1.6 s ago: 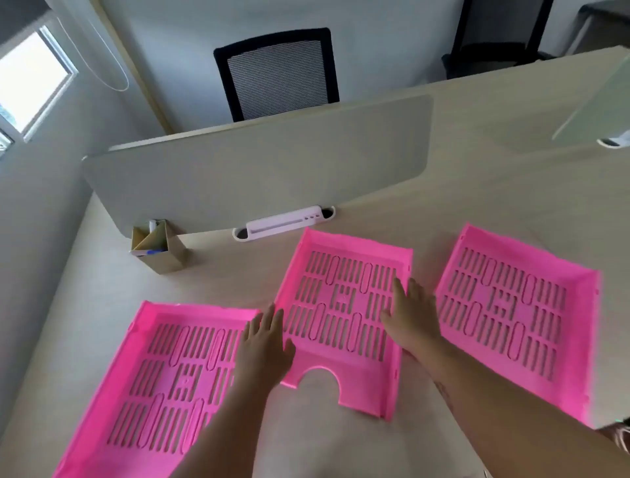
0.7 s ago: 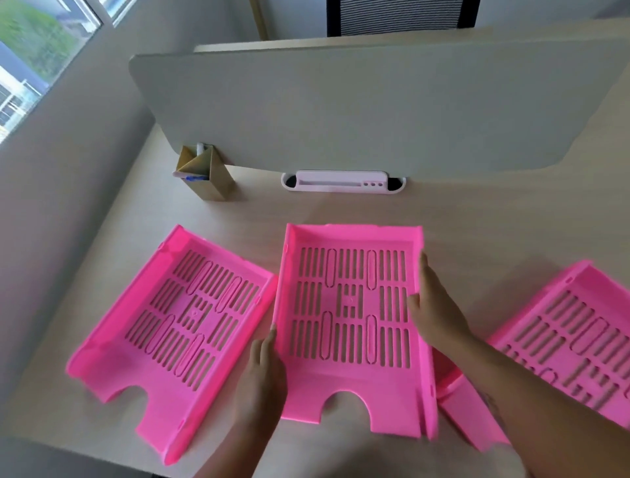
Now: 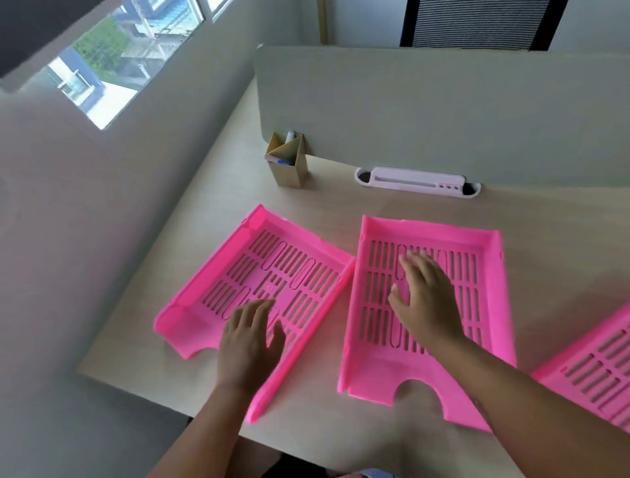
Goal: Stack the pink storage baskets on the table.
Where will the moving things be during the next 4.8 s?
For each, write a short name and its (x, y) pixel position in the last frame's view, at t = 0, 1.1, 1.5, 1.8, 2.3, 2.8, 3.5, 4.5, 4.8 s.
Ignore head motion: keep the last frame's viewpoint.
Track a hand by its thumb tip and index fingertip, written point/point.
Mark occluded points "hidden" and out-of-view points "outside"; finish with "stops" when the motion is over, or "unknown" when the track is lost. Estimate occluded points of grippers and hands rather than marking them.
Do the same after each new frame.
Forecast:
pink plastic storage basket: (261, 296) (239, 293) (268, 285) (336, 300) (428, 313) (429, 307) (436, 303) (393, 298) (393, 298)
left hand: (278, 325)/(272, 303) (166, 281)/(166, 284) (180, 276)/(183, 279) (239, 299)/(242, 305) (335, 331)/(339, 334) (344, 329)/(347, 336) (355, 326)/(353, 329) (362, 288)/(355, 273) (513, 310)/(513, 284)
right hand: (398, 290)/(405, 261) (309, 289)/(309, 301) (346, 280)/(352, 293) (428, 288)/(440, 303) (513, 297)/(517, 292) (515, 288)/(510, 278) (518, 278)/(515, 269) (535, 295)/(536, 288) outside

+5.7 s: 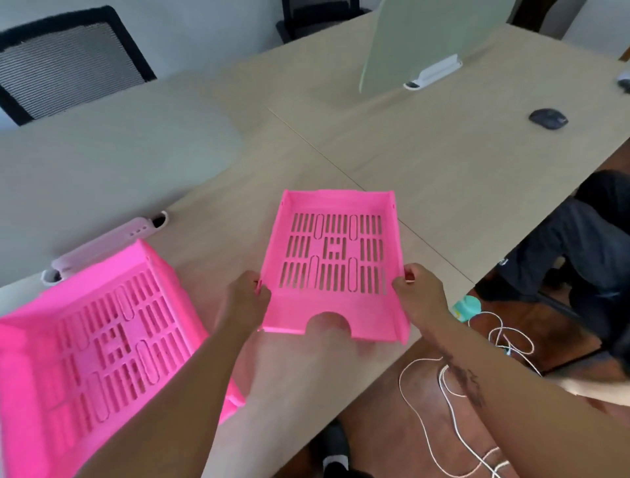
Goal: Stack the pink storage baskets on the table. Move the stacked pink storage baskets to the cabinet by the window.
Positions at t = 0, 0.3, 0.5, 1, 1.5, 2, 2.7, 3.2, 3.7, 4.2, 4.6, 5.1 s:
pink plastic storage basket: (128, 370) (128, 370) (128, 370) (128, 370) (128, 370) (128, 370) (128, 370) (128, 370) (78, 429) outside outside hidden
pink plastic storage basket: (110, 353) (110, 353) (110, 353) (110, 353) (110, 353) (110, 353) (110, 353) (110, 353) (107, 365) outside outside hidden
pink plastic storage basket: (335, 261) (272, 229) (176, 234) (42, 359) (82, 361) (78, 360) (69, 357) (75, 352) (75, 351) outside outside hidden
left hand: (260, 288)/(260, 290) (188, 270)/(186, 274) (64, 307)/(64, 314) outside outside outside outside outside/(12, 473) outside/(43, 467) outside outside unknown
right hand: (400, 281)/(395, 278) (344, 231)/(337, 230) (255, 222)/(249, 222) (130, 325)/(143, 332) (168, 331)/(170, 327) (161, 317)/(164, 308) (150, 312)/(156, 304) (183, 354)/(171, 326) (165, 368)/(177, 359) (69, 379)/(86, 375) outside unknown

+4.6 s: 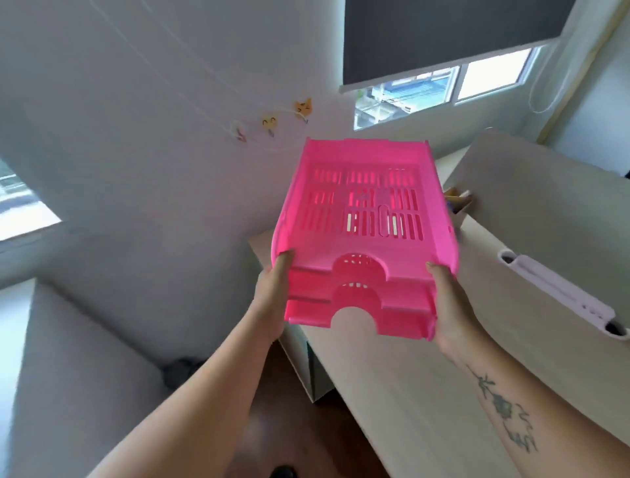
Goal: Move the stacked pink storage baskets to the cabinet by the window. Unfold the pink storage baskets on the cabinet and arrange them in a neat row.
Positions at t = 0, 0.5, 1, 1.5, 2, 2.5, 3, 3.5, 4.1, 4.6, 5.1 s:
pink plastic storage basket: (358, 258) (90, 341) outside outside outside stops
pink plastic storage basket: (360, 237) (79, 309) outside outside outside outside outside outside outside outside outside
pink plastic storage basket: (361, 209) (56, 275) outside outside outside outside outside outside stops
left hand: (293, 253)/(299, 261) outside outside outside outside unknown
right hand: (428, 263)/(415, 267) (160, 307)/(161, 304) outside outside outside outside outside outside outside outside outside

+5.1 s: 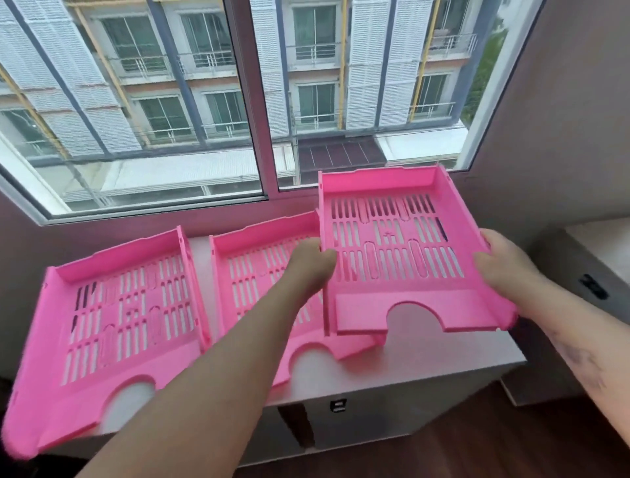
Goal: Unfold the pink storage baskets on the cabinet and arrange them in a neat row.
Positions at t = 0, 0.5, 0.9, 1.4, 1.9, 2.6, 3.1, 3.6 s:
pink plastic storage basket: (285, 294) (290, 293) (293, 283) (288, 268) (282, 265) (283, 262) (272, 256) (273, 254)
pink plastic storage basket: (396, 248) (435, 258) (414, 269) (411, 255) (402, 247) (401, 243) (383, 240) (389, 236)
pink plastic storage basket: (116, 330) (116, 330) (116, 330) (116, 330) (116, 330) (122, 311) (149, 281) (153, 273)
left hand: (329, 252)/(327, 260) (343, 301)/(324, 286) (345, 307)/(326, 283) (342, 295)/(326, 279) (340, 303)/(325, 281) (233, 301)/(182, 288) (215, 302)/(198, 279) (223, 293)/(204, 270)
right hand: (482, 254)/(464, 237) (517, 254)/(498, 240) (489, 266)/(470, 250) (427, 287)/(423, 261) (399, 299)/(392, 273) (335, 286)/(354, 253) (340, 281)/(350, 253) (339, 278)/(350, 246)

